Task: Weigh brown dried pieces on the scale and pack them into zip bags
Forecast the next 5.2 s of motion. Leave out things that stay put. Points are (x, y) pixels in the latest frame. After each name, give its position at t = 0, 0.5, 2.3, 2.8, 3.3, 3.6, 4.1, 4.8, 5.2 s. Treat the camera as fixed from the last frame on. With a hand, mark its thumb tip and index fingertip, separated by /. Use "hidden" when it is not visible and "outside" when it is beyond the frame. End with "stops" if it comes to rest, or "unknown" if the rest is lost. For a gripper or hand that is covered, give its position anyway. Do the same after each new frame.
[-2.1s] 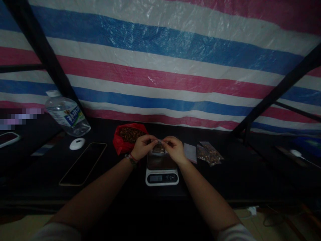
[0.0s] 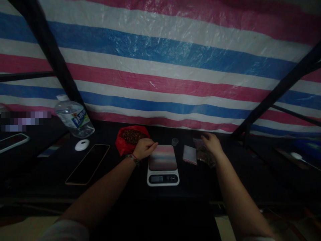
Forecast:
small clear measuring cup: (175, 142) (176, 141) hidden (148, 128) (149, 135) stops
red plastic bag of brown dried pieces: (131, 139) (135, 138) (139, 131) (144, 135) stops
left hand: (158, 144)/(154, 150) (132, 136)/(131, 136) (127, 137)/(132, 137) (145, 137)/(144, 139) (148, 140)/(147, 137) (146, 136)/(145, 135) (143, 134)/(148, 129) (139, 133)/(143, 129) (146, 142)/(143, 139)
right hand: (202, 136)/(203, 133) (175, 143)/(173, 137) (150, 120)/(149, 118) (148, 133)/(147, 126) (149, 138)/(149, 139) (146, 141)/(145, 139) (144, 140)/(141, 133) (146, 137)/(144, 133) (148, 137)/(146, 136)

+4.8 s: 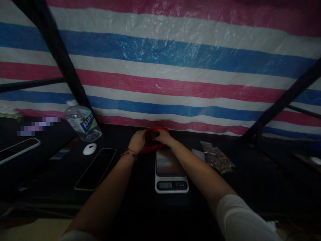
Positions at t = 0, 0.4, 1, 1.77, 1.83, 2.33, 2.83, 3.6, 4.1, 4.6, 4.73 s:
small clear measuring cup: (154, 135) (155, 137) (153, 140) (153, 136) (153, 136) (154, 135) (155, 136) (168, 150) (170, 153) stops
left hand: (146, 136)/(149, 132) (153, 145)/(149, 143) (150, 140)/(153, 139) (151, 139)/(152, 129) (151, 139)/(152, 129) (151, 140)/(152, 128) (147, 135)/(150, 127) unknown
right hand: (153, 141)/(150, 136) (155, 141)/(152, 139) (152, 144)/(150, 143) (151, 141)/(149, 134) (151, 140)/(149, 134) (151, 140)/(149, 133) (154, 139)/(152, 132) (169, 154)/(167, 146) (180, 150)/(179, 147) (193, 162)/(188, 159) (194, 161)/(190, 160)

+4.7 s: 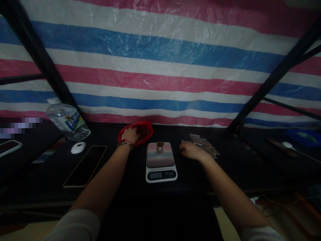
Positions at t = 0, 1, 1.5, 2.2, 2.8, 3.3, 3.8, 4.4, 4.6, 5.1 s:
left hand: (140, 134)/(137, 130) (136, 135)/(136, 133) (138, 133)/(139, 133) (136, 138)/(135, 136) (136, 138)/(137, 136) (135, 136)/(136, 135) (146, 136)/(146, 136) (164, 161)/(165, 163) (163, 160)/(165, 161) (155, 145)/(154, 146)
right hand: (183, 152)/(179, 152) (168, 134)/(167, 138) stops

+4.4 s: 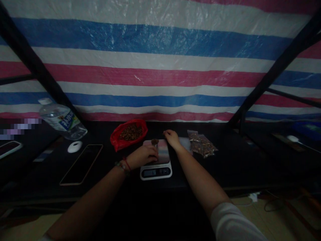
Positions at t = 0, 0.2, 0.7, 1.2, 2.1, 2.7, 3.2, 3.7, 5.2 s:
small clear zip bag: hidden hidden hidden hidden hidden (184, 145) (176, 138) (141, 124) (140, 133)
left hand: (158, 159)/(159, 161) (157, 158)/(159, 159) (148, 143)/(149, 144) (131, 136)/(131, 135) (128, 133)/(131, 132) (138, 132)/(140, 130) (141, 131)/(142, 131) (150, 138)/(150, 134) (149, 140)/(150, 141)
right hand: (164, 132)/(163, 135) (164, 132)/(162, 135) (164, 132)/(163, 135) (164, 132)/(163, 136) (168, 134)/(167, 132) (187, 152)/(186, 154) (182, 140)/(182, 144) (151, 131)/(151, 132) (149, 138)/(146, 137)

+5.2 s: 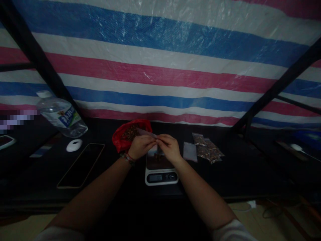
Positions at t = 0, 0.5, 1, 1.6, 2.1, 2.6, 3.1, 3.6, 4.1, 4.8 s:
small clear measuring cup: (161, 146) (161, 146) (161, 146) (161, 146) (161, 146) (161, 146) (162, 145) (162, 140) (160, 141) (166, 139)
small clear zip bag: (146, 134) (151, 134) (151, 135) (153, 140) stops
left hand: (156, 142)/(156, 144) (156, 143)/(155, 145) (155, 141)/(154, 145) (156, 146)/(156, 137) (156, 151)/(160, 134) (155, 148)/(155, 134) (155, 145)/(153, 134) (159, 149)/(157, 136) (161, 150)/(159, 137) (156, 144)/(156, 135)
right hand: (157, 140)/(154, 139) (158, 141)/(156, 143) (161, 141)/(160, 142) (160, 141)/(155, 139) (154, 147)/(152, 140) (165, 133)/(164, 127) (162, 149)/(159, 141) (162, 147)/(162, 134) (162, 145)/(160, 136) (167, 143)/(163, 134)

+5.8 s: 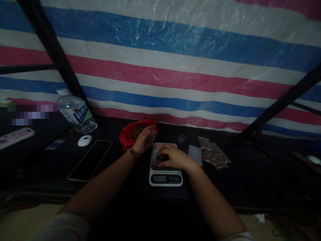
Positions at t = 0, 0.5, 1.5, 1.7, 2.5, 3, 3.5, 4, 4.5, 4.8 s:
small clear zip bag: (150, 139) (151, 140) (160, 142) (158, 143) (157, 139) (156, 140) (160, 145) (160, 142) (163, 145) (163, 143)
handful of brown dried pieces: (162, 157) (165, 153) (165, 138) (162, 139) hidden hidden hidden hidden hidden hidden
left hand: (150, 130)/(155, 127) (152, 132)/(155, 128) (164, 150)/(166, 135) (164, 148)/(166, 136) (162, 143)/(163, 133) (160, 141)/(160, 132) (164, 149)/(167, 137) (165, 150)/(163, 130) (165, 151)/(167, 146) (165, 149)/(166, 144)
right hand: (159, 167)/(157, 158) (165, 154)/(162, 155) (166, 138)/(163, 134) (162, 139)/(159, 136) (171, 135)/(165, 133) (165, 150)/(161, 151) (165, 143)/(161, 141) (167, 142)/(164, 143) (170, 140)/(170, 133) (169, 140)/(168, 140)

